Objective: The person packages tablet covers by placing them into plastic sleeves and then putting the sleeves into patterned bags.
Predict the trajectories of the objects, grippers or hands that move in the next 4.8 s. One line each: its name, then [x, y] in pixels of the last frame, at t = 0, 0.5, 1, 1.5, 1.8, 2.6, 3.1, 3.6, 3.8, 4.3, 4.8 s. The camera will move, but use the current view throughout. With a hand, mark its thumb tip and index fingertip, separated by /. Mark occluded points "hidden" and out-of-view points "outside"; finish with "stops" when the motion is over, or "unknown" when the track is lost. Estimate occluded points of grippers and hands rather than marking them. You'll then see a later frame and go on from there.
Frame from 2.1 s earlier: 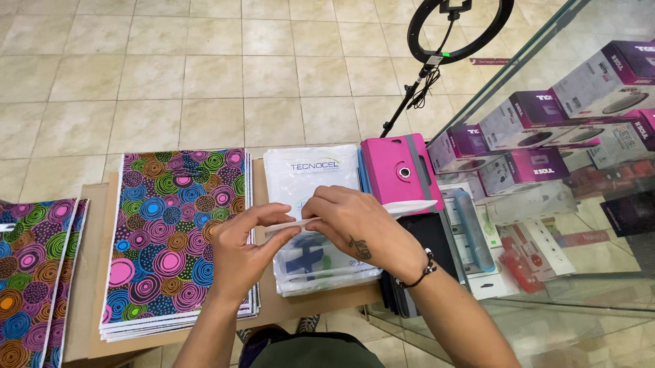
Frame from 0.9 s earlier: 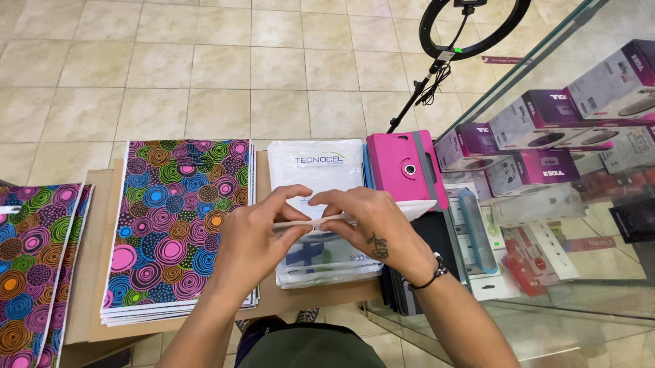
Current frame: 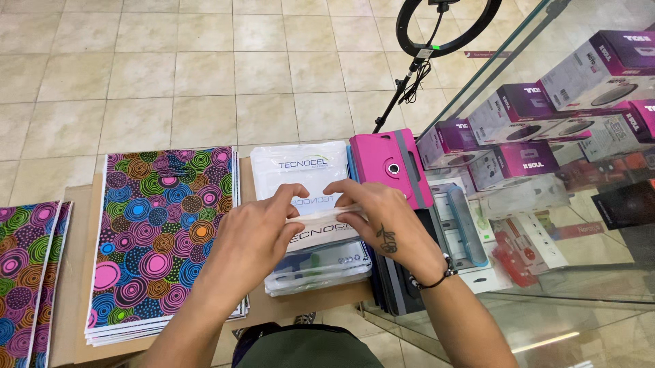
blue tablet cover: hidden hidden hidden hidden hidden hidden [312, 232] [318, 224] [313, 237] [272, 267] [335, 229]
clear Tecnocel plastic sleeve: [319, 229] [325, 226] [339, 218] [354, 215] [356, 215] [331, 218] [313, 222] [315, 196] [306, 203] [262, 230] [338, 189]
left hand: [294, 227]/[301, 194] [309, 224]/[315, 203] [335, 225]/[335, 210] [354, 228]/[355, 209] [352, 213]/[360, 202] [324, 235]/[333, 197] [253, 222]/[244, 221] [272, 256]/[268, 247] [265, 243]/[255, 267] [226, 253]/[188, 280] [207, 247]/[209, 239]
right hand: [341, 217]/[328, 194] [337, 220]/[331, 191] [347, 218]/[341, 187] [366, 214]/[363, 186] [369, 215]/[371, 177] [375, 211]/[389, 176] [361, 237]/[363, 183] [351, 212]/[351, 210] [348, 208]/[343, 195] [308, 242]/[288, 228] [361, 216]/[369, 196]

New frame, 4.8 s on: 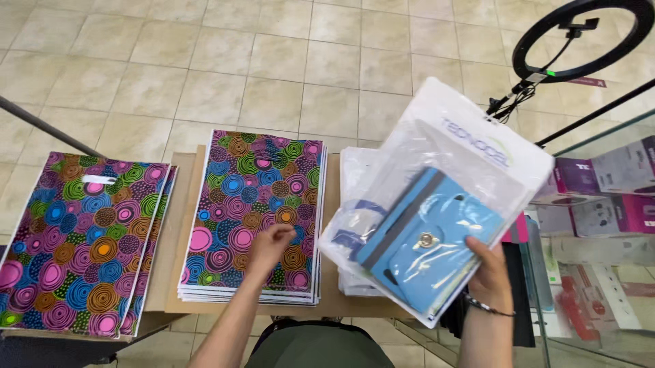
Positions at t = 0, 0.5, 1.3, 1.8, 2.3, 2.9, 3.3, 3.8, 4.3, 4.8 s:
blue tablet cover: [428, 241] [456, 258] [456, 242] [435, 230] [420, 245] [352, 228] [338, 215] [335, 230] [337, 191] hidden
clear Tecnocel plastic sleeve: [438, 202] [489, 221] [489, 206] [460, 201] [445, 211] [370, 207] [370, 195] [365, 211] [351, 146] hidden
colorful circle-patterned bag: [256, 208] [257, 208] [261, 212] [217, 215] [218, 218] [222, 225] [233, 242] [255, 270] [278, 226] [283, 200]
left hand: [297, 230]/[297, 223] [310, 242]/[307, 235] [273, 268]/[291, 251] [260, 287]/[263, 272] [296, 249]/[297, 246] [295, 274]/[293, 256] [311, 282]/[308, 247] [294, 193]/[288, 173] [263, 180]/[262, 161] [203, 194]/[140, 181]
right hand: [460, 235]/[470, 216] [503, 272]/[521, 253] [496, 258]/[513, 239] [470, 245]/[491, 221] [458, 254]/[472, 232] [378, 226]/[386, 221] [355, 232]/[370, 217] [340, 258]/[343, 255] [365, 233]/[413, 199] [404, 193]/[426, 168]

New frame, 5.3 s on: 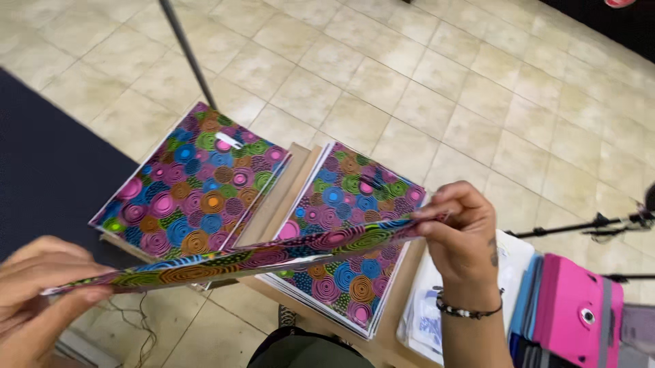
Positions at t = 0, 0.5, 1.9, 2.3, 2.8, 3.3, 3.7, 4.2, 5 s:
colorful circle-patterned bag: [256, 260] [143, 180] [249, 184] stops
pink tablet cover: [578, 315] [578, 315] [578, 315] [578, 315] [584, 318] [584, 317] [586, 316] [618, 334] outside
clear Tecnocel plastic sleeve: [440, 296] [440, 296] [440, 296] [440, 296] [440, 296] [453, 293] [481, 300] [464, 262] [419, 279]
left hand: [112, 299]/[112, 279] [58, 78]/[63, 84] [319, 241]/[306, 206] [446, 337]/[449, 328] [448, 295]/[425, 271] [439, 287]/[423, 269] [473, 293]/[458, 268] [474, 242]/[483, 227] [486, 363]/[487, 324]
right hand: [420, 228]/[437, 200] [264, 153]/[271, 144] [459, 253]/[455, 249] outside [592, 364]/[568, 366] [587, 361]/[570, 367] outside outside outside

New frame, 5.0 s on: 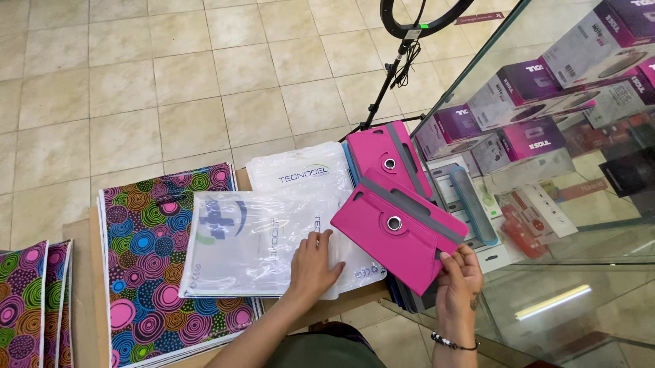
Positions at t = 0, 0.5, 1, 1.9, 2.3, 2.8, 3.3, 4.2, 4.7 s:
pink tablet cover: [397, 227] [381, 255] [363, 263] [303, 254] [279, 231] [286, 235] [281, 261] [297, 272] hidden
clear Tecnocel plastic sleeve: [264, 243] [257, 236] [261, 230] [256, 255] [297, 249] [306, 257] [322, 272] [274, 281] [296, 248]
left hand: [347, 264]/[330, 234] [307, 267]/[308, 251] [296, 289]/[302, 255] [314, 312]/[320, 256] [340, 328]/[354, 274] [255, 222]/[233, 174] [254, 265]/[251, 241] [168, 303]/[172, 246] [267, 263]/[263, 255]
right hand: [444, 254]/[455, 242] [438, 249]/[440, 236] [407, 244]/[403, 234] [346, 262]/[335, 261] [330, 266]/[317, 246] [337, 265]/[329, 247] [354, 266]/[337, 247] [310, 252]/[317, 245] [311, 234]/[310, 230]

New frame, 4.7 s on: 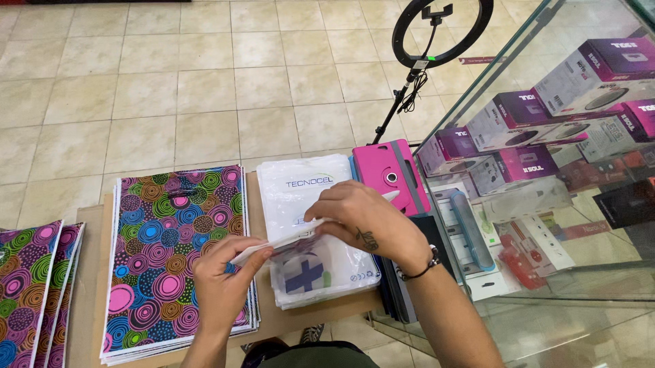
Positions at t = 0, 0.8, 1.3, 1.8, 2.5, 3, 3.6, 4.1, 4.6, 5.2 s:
clear Tecnocel plastic sleeve: [297, 239] [282, 243] [281, 241] [280, 244] [286, 241] [293, 241] [299, 232] [304, 230] [309, 229] [313, 226]
left hand: [269, 250]/[266, 242] [266, 250]/[265, 242] [267, 245]/[264, 238] [267, 245]/[262, 241] [262, 243]/[257, 235] [262, 249]/[247, 224] [279, 241]/[283, 233] [295, 248]/[296, 219] [289, 229]/[293, 225] [310, 225]/[313, 225]
right hand: [313, 225]/[312, 222] [279, 241]/[280, 239] [282, 231]/[288, 235] [280, 231]/[281, 236] [288, 240]/[292, 228] [298, 232]/[307, 233] [314, 218]/[295, 206] [330, 216]/[312, 206] [329, 222]/[321, 206] [333, 227]/[327, 201]

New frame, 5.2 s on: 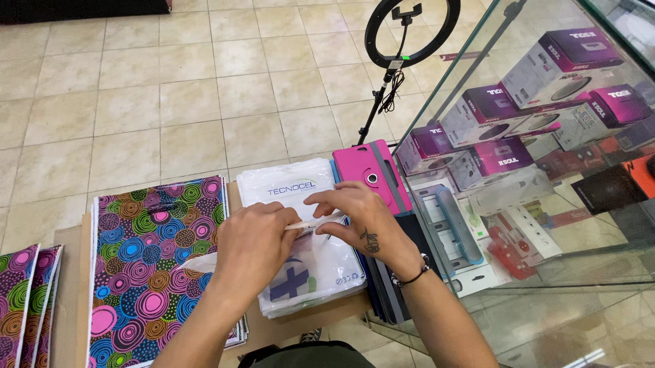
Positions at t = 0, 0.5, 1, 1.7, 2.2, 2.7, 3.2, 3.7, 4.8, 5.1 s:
pink tablet cover: hidden hidden hidden [277, 247] [281, 221] [276, 261] [319, 249] [327, 265] [346, 230] [340, 228]
clear Tecnocel plastic sleeve: [295, 231] [219, 264] [218, 264] [274, 237] [282, 198] [278, 236] [309, 223] [327, 237] [363, 211] [357, 210]
colorful circle-patterned bag: [162, 269] [162, 269] [162, 269] [162, 269] [162, 269] [162, 269] [162, 269] [163, 269] [180, 243] [152, 263]
left hand: [291, 230]/[295, 229] [309, 225]/[311, 216] [308, 219]/[307, 218] [221, 263]/[215, 240] [234, 217]/[233, 229] [268, 213]/[257, 237] [217, 264]/[220, 259] [234, 279]/[232, 277] [162, 300]/[203, 277] [122, 316]/[161, 299]
right hand: [315, 230]/[307, 205] [320, 222]/[317, 209] [326, 219]/[329, 199] [337, 226]/[335, 172] [317, 205]/[315, 191] [313, 242]/[298, 224] [348, 231]/[346, 223] [361, 256]/[359, 243] [378, 237]/[384, 227] [369, 235]/[377, 224]

